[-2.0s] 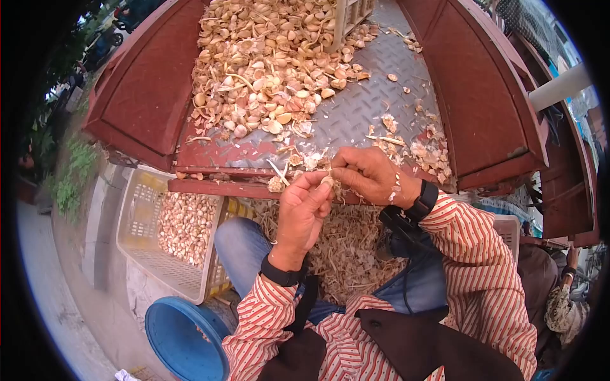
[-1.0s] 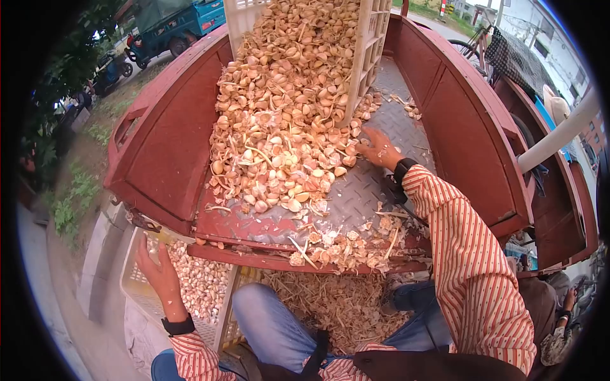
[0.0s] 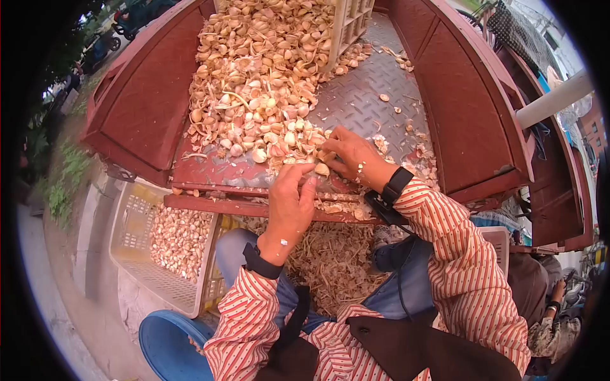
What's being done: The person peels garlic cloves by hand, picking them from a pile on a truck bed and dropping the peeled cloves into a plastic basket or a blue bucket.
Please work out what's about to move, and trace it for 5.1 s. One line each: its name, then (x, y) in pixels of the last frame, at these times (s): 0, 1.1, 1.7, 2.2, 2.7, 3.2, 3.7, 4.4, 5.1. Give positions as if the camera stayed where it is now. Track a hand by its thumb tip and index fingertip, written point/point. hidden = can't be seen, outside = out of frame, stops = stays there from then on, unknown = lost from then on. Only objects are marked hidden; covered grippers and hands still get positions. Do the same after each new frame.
garlic clove: hidden (322, 214) (219, 206) (266, 255) hidden hidden hidden hidden hidden
garlic clove: (322, 170) (322, 170) (330, 184) hidden hidden hidden hidden hidden hidden
garlic clove: hidden hidden hidden hidden hidden hidden (294, 174) (299, 201) (300, 194)
left hand: (312, 178)/(313, 165) (307, 192)/(320, 191) (206, 198)/(216, 192) (251, 234)/(270, 225) (158, 302)/(155, 294) (165, 209)/(163, 203) (292, 184)/(286, 165) (294, 205)/(293, 197) (297, 198)/(306, 191)
right hand: (330, 161)/(327, 150) (328, 220)/(316, 206) (324, 198)/(308, 177) (290, 244)/(282, 226) (332, 179)/(331, 171) (301, 173)/(292, 161) (308, 183)/(305, 170) (315, 208)/(327, 194) (308, 201)/(308, 191)

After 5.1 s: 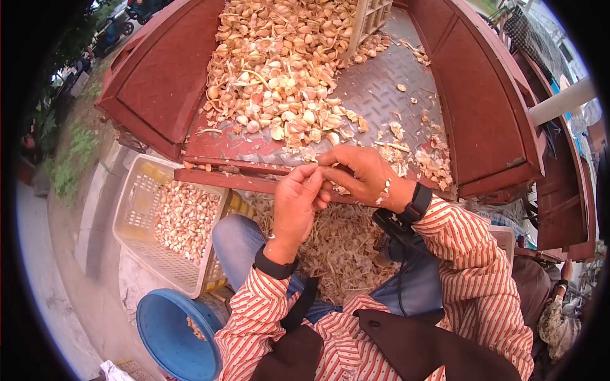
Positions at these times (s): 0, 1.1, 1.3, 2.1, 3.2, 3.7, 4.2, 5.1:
garlic clove: hidden hidden hidden hidden (340, 152) (329, 166) (324, 189) hidden
left hand: (315, 172)/(324, 167) (305, 154)/(315, 150) (311, 154)/(321, 148) (306, 146)/(320, 143) (343, 158)/(342, 148) (321, 160)/(322, 160) (310, 159)/(329, 158) (159, 256)/(163, 257)
right hand: (326, 176)/(326, 166) (313, 162)/(318, 157) (336, 133)/(339, 131) (322, 154)/(317, 145) (342, 161)/(349, 148) (342, 183)/(353, 172) (327, 200)/(322, 180) (365, 136)/(368, 132)

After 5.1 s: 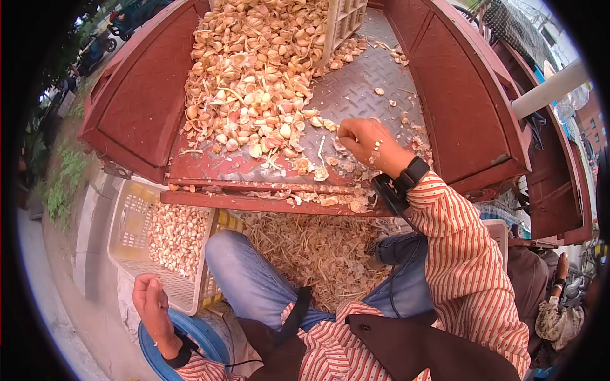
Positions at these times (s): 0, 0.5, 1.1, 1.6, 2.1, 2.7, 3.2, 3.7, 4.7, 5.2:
garlic clove: hidden (319, 158) (301, 172) (294, 193) hidden hidden (258, 196) (296, 183) hidden hidden
garlic clove: hidden hidden hidden hidden hidden hidden (318, 127) (318, 127) (309, 148) (308, 175)
left hand: (153, 279)/(157, 280) (201, 235)/(199, 220) (297, 169)/(303, 175) (282, 193)/(295, 192) outside outside (244, 187)/(264, 185) (300, 180)/(303, 170) (276, 172)/(278, 157) (307, 184)/(309, 172)
right hand: (342, 146)/(345, 142) (329, 159)/(322, 153) (308, 187)/(319, 176) (326, 156)/(328, 156) (321, 150)/(321, 143) (302, 145)/(299, 137) (321, 151)/(322, 146) (306, 178)/(307, 174) (309, 153)/(309, 146) (312, 190)/(321, 177)

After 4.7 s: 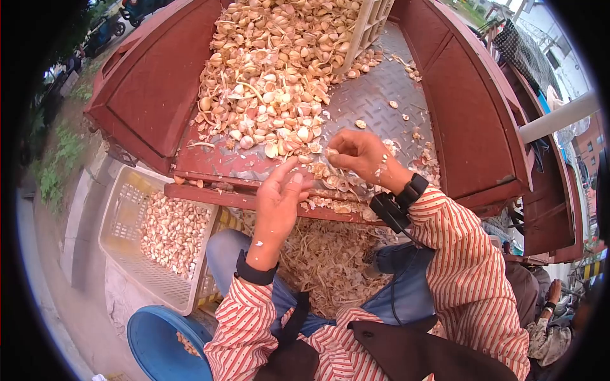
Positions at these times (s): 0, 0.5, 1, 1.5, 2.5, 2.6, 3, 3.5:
garlic clove: (332, 153) (333, 181) hidden hidden hidden hidden hidden hidden
left hand: (300, 174)/(299, 160) (331, 190)/(332, 178) (163, 292)/(163, 290) (264, 212)/(261, 200) (344, 185)/(342, 174) (343, 188)/(342, 175) (308, 160)/(308, 153) (311, 152)/(312, 145)
right hand: (332, 159)/(331, 152) (336, 196)/(345, 184) (366, 157)/(372, 156) (357, 164)/(359, 158) (347, 169)/(350, 165) (362, 150)/(361, 146) (341, 161)/(339, 157) (355, 153)/(352, 154)

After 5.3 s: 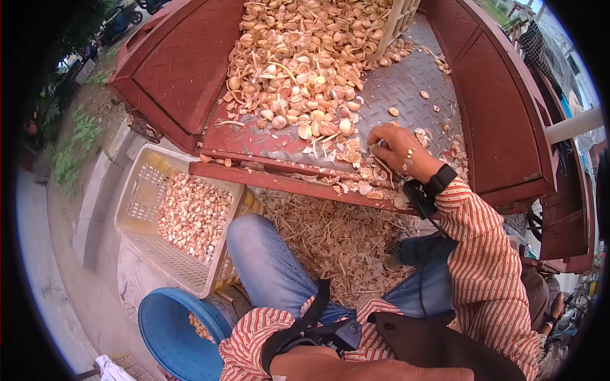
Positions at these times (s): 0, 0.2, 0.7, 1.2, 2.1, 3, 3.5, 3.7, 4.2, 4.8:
garlic clove: hidden hidden hidden hidden (358, 133) (371, 143) (365, 149) (283, 144) hidden hidden
garlic clove: hidden hidden hidden hidden hidden hidden (378, 143) (378, 143) (355, 162) hidden
right hand: (376, 150)/(375, 141) (378, 153)/(376, 142) (353, 192)/(351, 180) (362, 168)/(360, 163) (359, 142)/(355, 127) (378, 147)/(377, 141) (397, 138)/(392, 132) (396, 141)/(393, 133) (363, 168)/(370, 160) (370, 160)/(378, 156)

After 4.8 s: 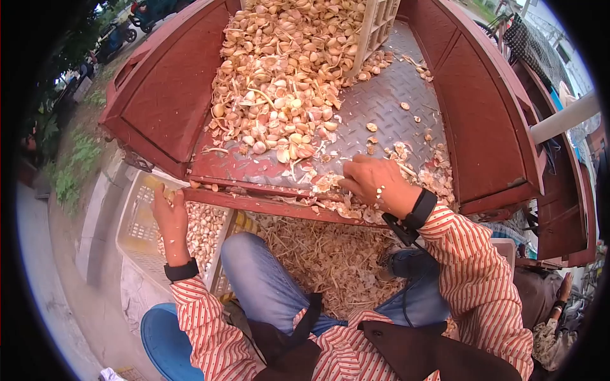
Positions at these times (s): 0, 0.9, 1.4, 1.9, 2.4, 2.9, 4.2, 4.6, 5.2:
garlic clove: hidden hidden (353, 158) (330, 193) (322, 206) (319, 193) hidden hidden hidden
garlic clove: hidden hidden hidden hidden hidden hidden (322, 162) (264, 164) hidden
left hand: (178, 186)/(169, 178) (327, 174)/(327, 171) (185, 189)/(178, 181) (334, 199)/(334, 187) (328, 210)/(326, 208) (315, 190)/(322, 183) (319, 172)/(319, 150) (271, 171)/(273, 159) (268, 341)/(272, 321)
right hand: (344, 180)/(352, 175) (338, 178)/(344, 169) (353, 167)/(356, 163) (332, 205)/(339, 191) (351, 213)/(356, 205) (332, 204)/(336, 189) (324, 154)/(321, 165) (301, 91)/(307, 86) (307, 79)/(307, 69)

